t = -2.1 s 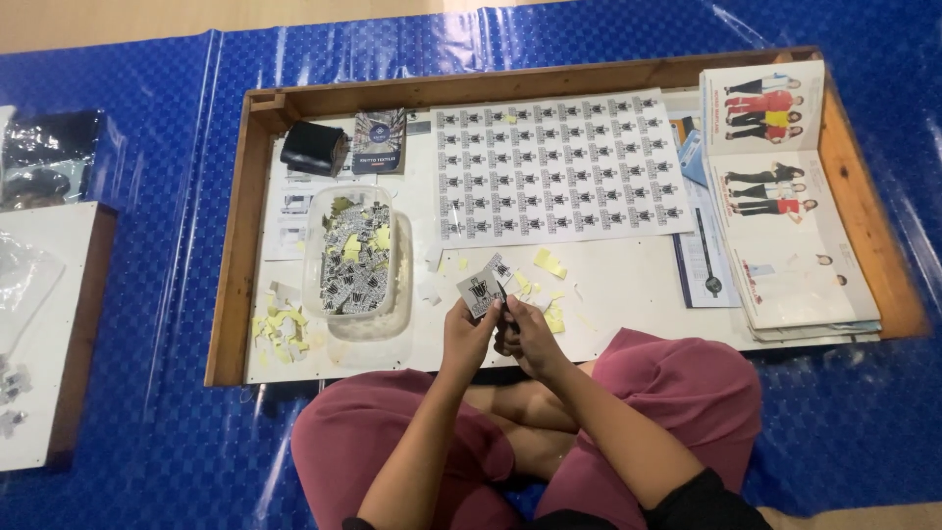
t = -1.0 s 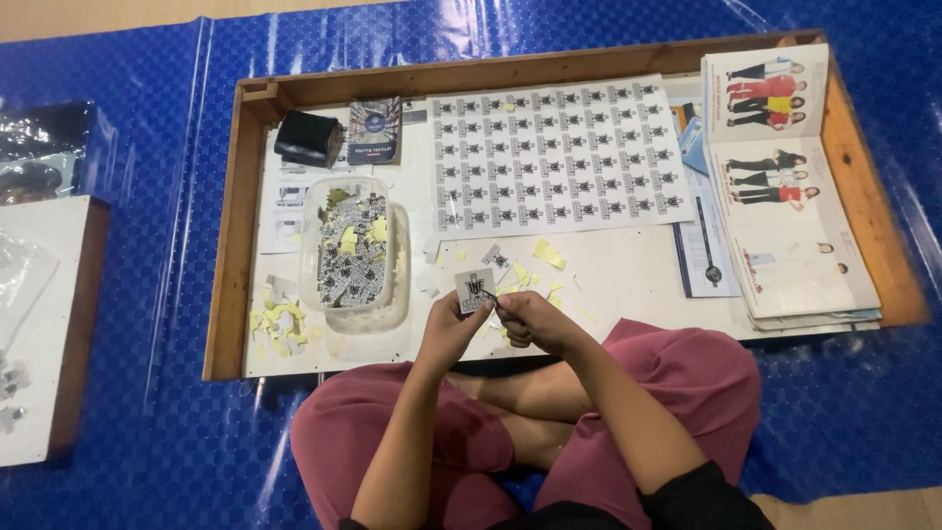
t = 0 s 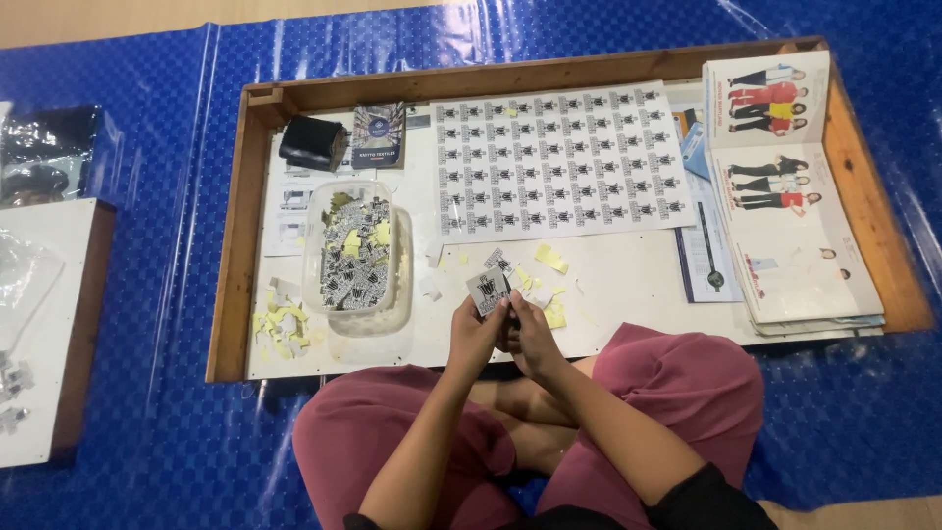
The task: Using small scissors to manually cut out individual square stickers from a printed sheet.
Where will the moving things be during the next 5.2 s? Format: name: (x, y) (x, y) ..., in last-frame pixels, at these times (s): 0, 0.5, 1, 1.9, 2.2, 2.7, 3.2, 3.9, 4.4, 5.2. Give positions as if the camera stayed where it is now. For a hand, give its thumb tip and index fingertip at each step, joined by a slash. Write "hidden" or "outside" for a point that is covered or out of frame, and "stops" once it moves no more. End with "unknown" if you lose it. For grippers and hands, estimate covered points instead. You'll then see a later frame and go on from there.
small black scissors: (509, 297) (499, 304) (494, 307) (494, 309) (495, 307) (495, 307) (494, 308) (495, 308) stops
left hand: (505, 300)/(500, 305) (494, 307)/(485, 307) (485, 306)/(482, 303) (484, 310)/(478, 315) (487, 307)/(482, 313) (488, 311)/(483, 315) (488, 312)/(481, 316) (492, 311)/(484, 316) (492, 309)/(480, 307) (485, 297)/(483, 302)

